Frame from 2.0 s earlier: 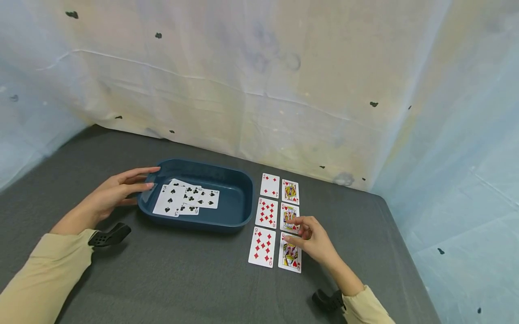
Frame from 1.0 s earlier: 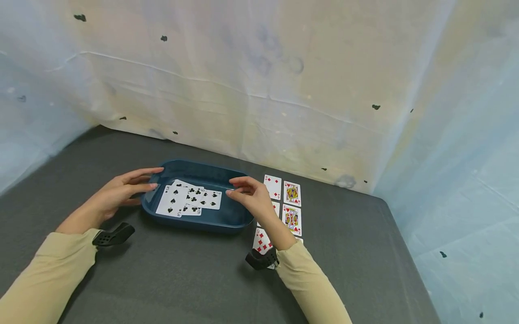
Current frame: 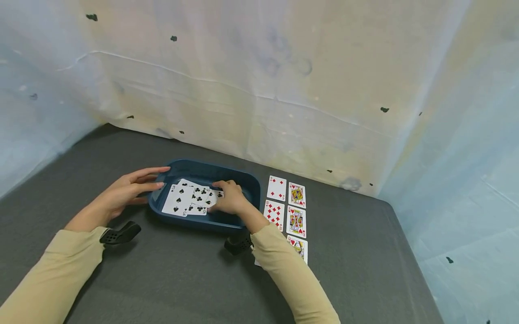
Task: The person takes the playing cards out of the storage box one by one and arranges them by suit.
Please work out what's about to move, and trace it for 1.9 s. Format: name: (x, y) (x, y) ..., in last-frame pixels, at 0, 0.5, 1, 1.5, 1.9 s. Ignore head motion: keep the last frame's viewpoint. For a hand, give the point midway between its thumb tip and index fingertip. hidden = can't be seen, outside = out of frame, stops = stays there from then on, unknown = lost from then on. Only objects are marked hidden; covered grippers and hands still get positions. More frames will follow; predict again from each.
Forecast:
seven of spades card: (212, 198) (214, 203) (222, 204) (227, 196) (238, 185)
right hand: (206, 197) (212, 203) (220, 195) (226, 187) (240, 178)

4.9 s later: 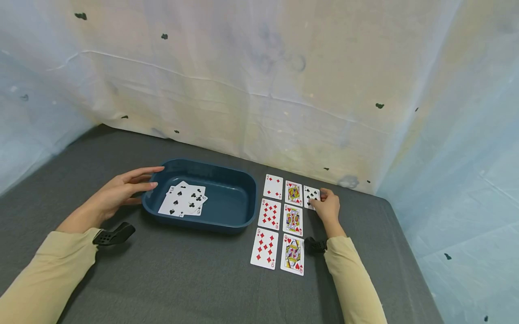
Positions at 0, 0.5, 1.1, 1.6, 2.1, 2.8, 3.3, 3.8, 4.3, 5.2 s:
three of spades card: (175, 202) (175, 202) (175, 202) (175, 202) (175, 202) (175, 202) (175, 202) (178, 202) (173, 201) (205, 190)
right hand: (314, 195) (308, 180) (279, 172) (250, 175) (221, 175) (187, 185) (176, 197) (178, 204) (175, 197) (209, 182)

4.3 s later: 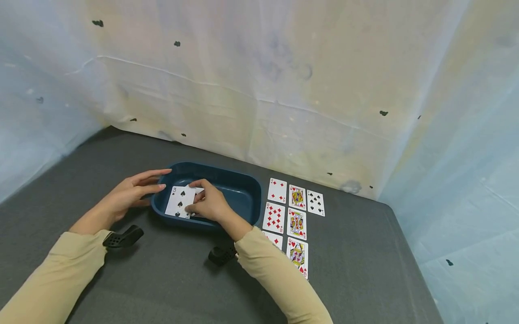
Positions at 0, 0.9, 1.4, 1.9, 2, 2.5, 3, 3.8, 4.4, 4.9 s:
three of spades card: (181, 202) (212, 192) (241, 193) (264, 198) (269, 199) (292, 210) (308, 221) (318, 227) stops
right hand: (182, 198) (216, 184) (246, 186) (269, 191) (274, 193) (296, 206) (312, 215) (317, 225) (314, 223) (293, 196)

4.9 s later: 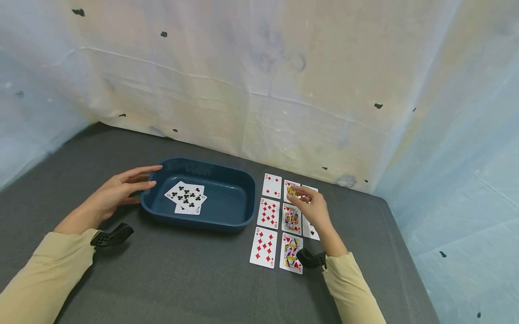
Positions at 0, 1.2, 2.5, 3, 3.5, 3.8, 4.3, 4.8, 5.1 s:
nine of clubs card: (186, 196) (186, 196) (186, 198) (198, 201) (205, 194) (217, 185) (233, 180) (262, 178) (277, 180)
right hand: (287, 192) (212, 181) (187, 200) (198, 197) (207, 184) (220, 177) (238, 173) (267, 173) (283, 175)

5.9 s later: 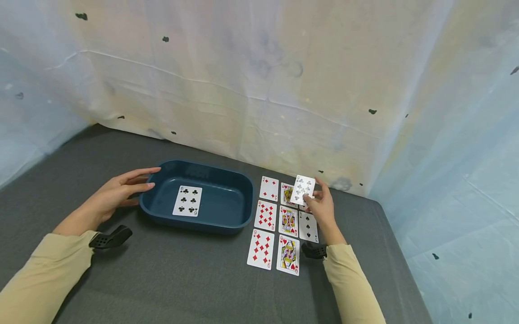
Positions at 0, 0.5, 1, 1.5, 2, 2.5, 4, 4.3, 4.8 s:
nine of clubs card: (303, 190) (313, 196) (322, 200) (327, 204) stops
right hand: (307, 187) (318, 193) (326, 197) (330, 203) (325, 206) (326, 208) (289, 184) (278, 181) (258, 180)

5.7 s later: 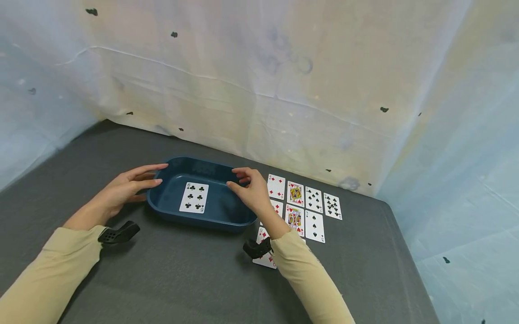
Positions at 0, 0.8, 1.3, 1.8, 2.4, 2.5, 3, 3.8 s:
six of clubs card: (194, 198) (194, 198) (194, 198) (195, 200) (195, 196) (197, 191) (219, 181) hidden
right hand: (226, 177) (196, 190) (196, 195) (196, 199) (198, 190) (201, 186) (225, 176) unknown

